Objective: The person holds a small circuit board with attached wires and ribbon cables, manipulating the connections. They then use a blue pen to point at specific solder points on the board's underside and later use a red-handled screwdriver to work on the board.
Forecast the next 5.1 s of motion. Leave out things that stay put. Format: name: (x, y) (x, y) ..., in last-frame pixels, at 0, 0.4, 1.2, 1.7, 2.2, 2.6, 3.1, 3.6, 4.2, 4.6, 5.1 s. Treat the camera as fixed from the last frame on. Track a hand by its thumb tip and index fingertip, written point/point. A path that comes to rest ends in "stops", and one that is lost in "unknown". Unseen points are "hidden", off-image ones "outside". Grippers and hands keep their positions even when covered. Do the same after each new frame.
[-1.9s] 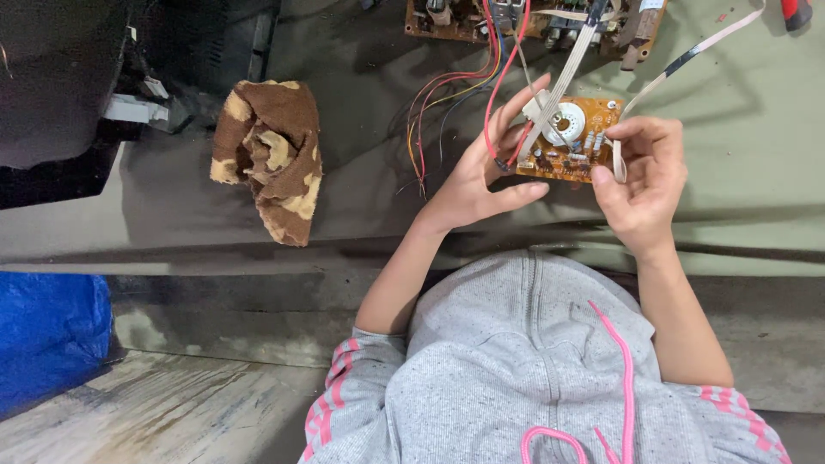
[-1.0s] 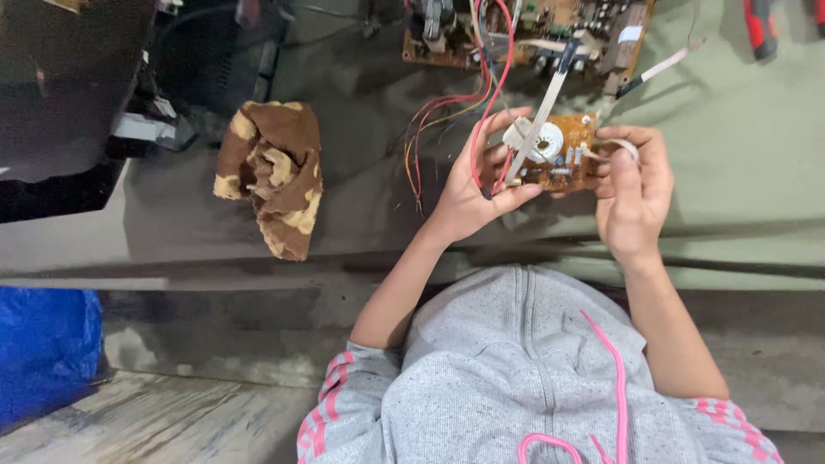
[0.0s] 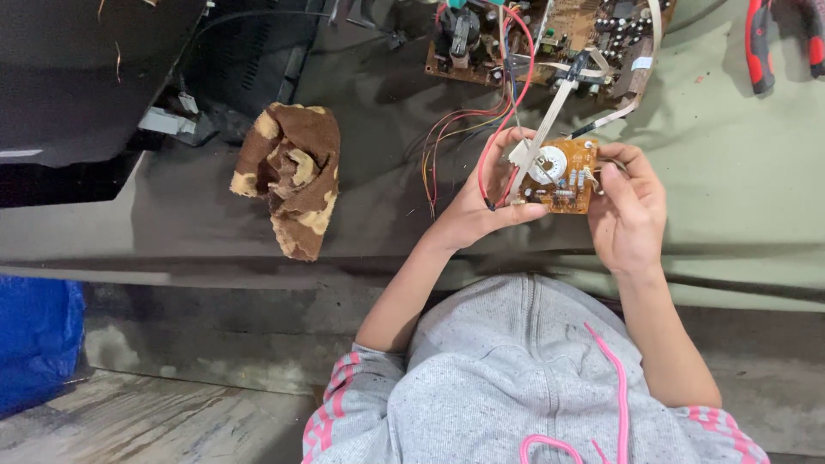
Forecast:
left hand: (542, 207)/(531, 130) (547, 210)/(539, 133) (554, 208)/(553, 134) stops
right hand: (603, 164)/(600, 145) (599, 175)/(609, 146) (587, 182)/(614, 151) (596, 184)/(616, 154) (591, 183)/(616, 158) stops

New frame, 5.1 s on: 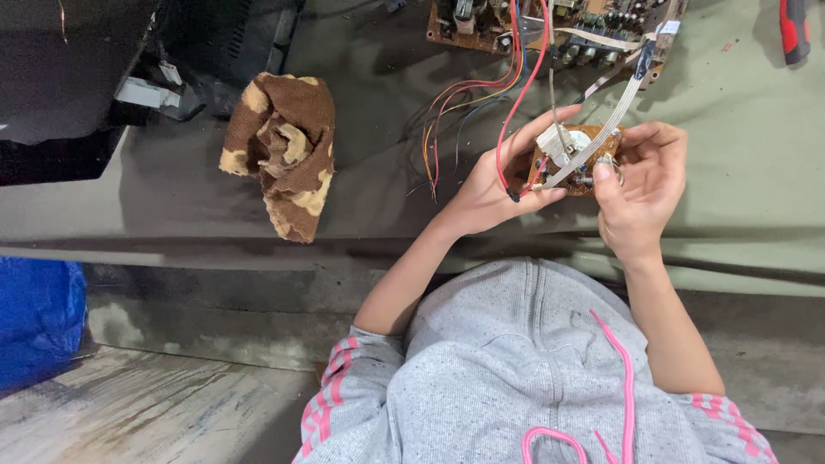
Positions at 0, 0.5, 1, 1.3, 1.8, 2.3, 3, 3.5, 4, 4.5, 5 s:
small orange and green circuit board: (575, 159) (575, 160) (580, 160) (588, 182) (585, 170) (571, 164) (531, 132) (487, 128) (491, 130) (558, 166) (568, 177)
blue pen-style tester screwdriver: hidden hidden hidden hidden hidden hidden hidden hidden hidden (783, 183) (727, 146)
left hand: (567, 194)/(574, 112) (569, 193)/(572, 107) (566, 193)/(565, 112) (560, 206)/(573, 147) (505, 166)/(549, 174) (511, 161)/(529, 170) (543, 194)/(498, 123) (515, 185)/(466, 135) (507, 188)/(455, 132) (507, 167)/(535, 158) (540, 176)/(546, 157)
right hand: (603, 161)/(636, 138) (602, 162)/(642, 133) (639, 168)/(637, 102) (615, 205)/(625, 137) (625, 137)/(666, 201) (608, 132)/(626, 199) outside unknown

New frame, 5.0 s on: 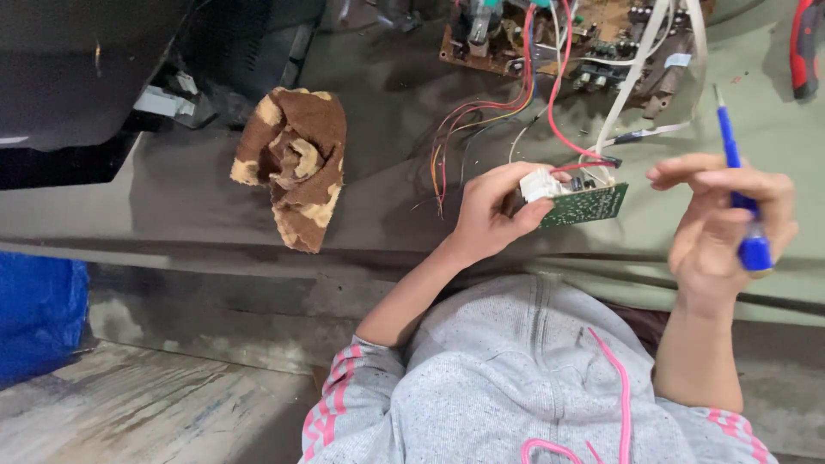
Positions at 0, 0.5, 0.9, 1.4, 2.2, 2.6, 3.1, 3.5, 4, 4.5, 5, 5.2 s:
small orange and green circuit board: (579, 201) (553, 279) (528, 311) (488, 268) (586, 303) (635, 294) (692, 276) (703, 213) (693, 168) (702, 216) (780, 242) (780, 242)
blue pen-style tester screwdriver: (739, 180) (728, 196) (634, 196) (750, 172) (665, 270) (718, 305) (814, 277) (804, 161) (752, 126) (712, 225) outside (809, 119)
red wire with black taped joint: (608, 160) (608, 160) (608, 160) (608, 160) (608, 160) (551, 224) (538, 245) (558, 211) (588, 195) (588, 204) (554, 207) (545, 200)
left hand: (551, 199)/(557, 180) (520, 281)/(519, 239) (497, 294)/(500, 255) (449, 223)/(480, 216) (540, 241)/(526, 179) (537, 214)/(560, 225) (537, 248)/(538, 247) (551, 224)/(553, 230) (588, 206)/(595, 200) (598, 214)/(610, 208) (567, 218)/(573, 210) (560, 212)/(556, 210)
right hand: (738, 211)/(712, 181) (686, 208)/(673, 206) (590, 211)/(603, 225) (677, 194)/(735, 190) (618, 264)/(657, 280) (688, 300)/(651, 313) (770, 237)/(703, 245) (761, 129)/(787, 161) (686, 120)/(752, 120) (674, 196)/(705, 220) outside outside

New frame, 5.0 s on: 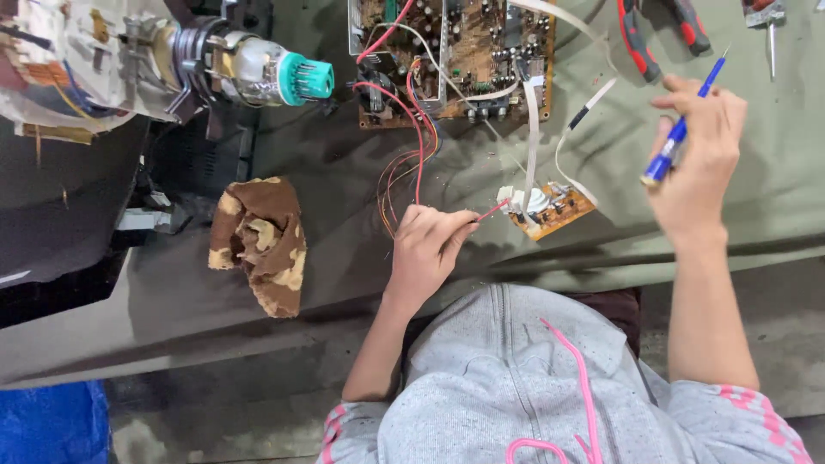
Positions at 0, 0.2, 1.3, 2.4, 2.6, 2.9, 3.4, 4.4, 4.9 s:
small orange and green circuit board: (549, 210) (549, 210) (549, 210) (549, 210) (549, 210) (549, 210) (549, 210) (544, 194) (498, 198)
blue pen-style tester screwdriver: (683, 122) (638, 98) stops
red wire with black taped joint: (476, 220) (470, 217) (490, 204) (485, 197) (473, 196) (471, 197) (465, 193) (396, 166) (396, 166)
left hand: (472, 226)/(473, 219) (469, 223)/(466, 222) (491, 207)/(486, 210) (479, 198)/(485, 193) (466, 199)/(475, 187) (466, 198)/(474, 188) (459, 195)/(465, 187) (482, 209)/(477, 166) (512, 256)/(484, 154)
right hand: (674, 113)/(657, 107) (691, 122)/(663, 74) (810, 56)/(813, 12) unknown

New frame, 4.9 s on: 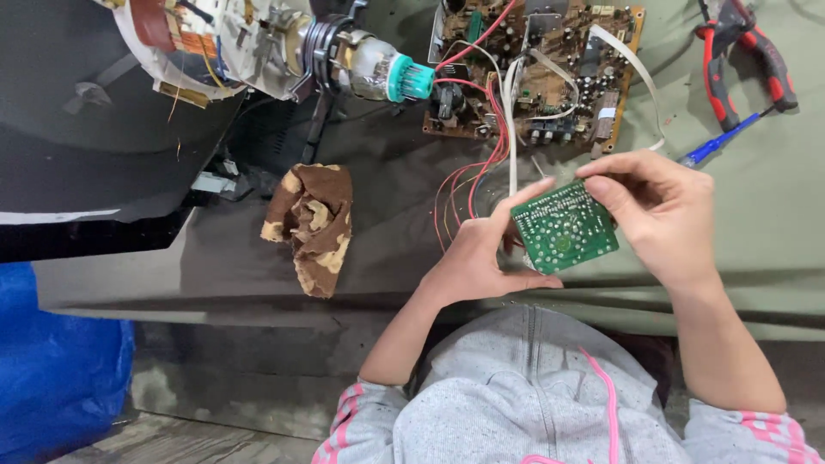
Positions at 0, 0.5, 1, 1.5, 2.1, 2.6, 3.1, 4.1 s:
small orange and green circuit board: (565, 227) (518, 189) (493, 204) (519, 214) stops
blue pen-style tester screwdriver: (719, 139) (707, 148) (726, 191) (621, 227) (602, 234) stops
left hand: (559, 285)/(548, 181) (526, 235)/(505, 167) (519, 245)/(500, 172) (530, 255)/(521, 200) stops
right hand: (589, 178)/(585, 175) (678, 166)/(655, 125) (729, 179)/(739, 193) (604, 200)/(592, 221) (574, 202)/(581, 229) stops

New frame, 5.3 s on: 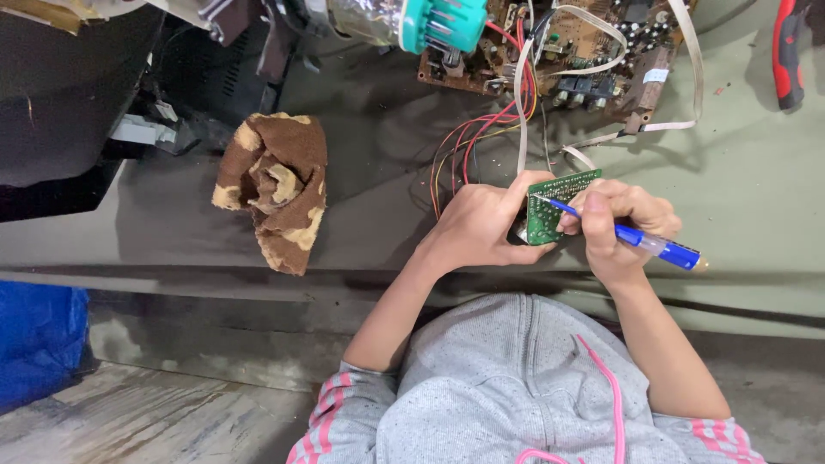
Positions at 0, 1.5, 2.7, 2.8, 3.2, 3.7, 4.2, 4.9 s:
small orange and green circuit board: (559, 206) (560, 187) (554, 180) (553, 181) (552, 177) (560, 177) (564, 187) (552, 187)
blue pen-style tester screwdriver: (625, 233) (616, 255) (601, 259) (603, 258) (600, 256) (607, 257) outside outside
left hand: (548, 248)/(546, 179) (553, 230)/(554, 157) (544, 234)/(546, 163) (543, 232)/(545, 161) (539, 235)/(544, 164) (549, 229)/(556, 163) (568, 233)/(558, 168) (566, 219)/(549, 161)
right hand: (590, 193)/(598, 224) (573, 214)/(575, 236) (560, 217)/(576, 234) (560, 218)/(577, 234) (557, 221)/(574, 237) (567, 216)/(582, 236) outside outside

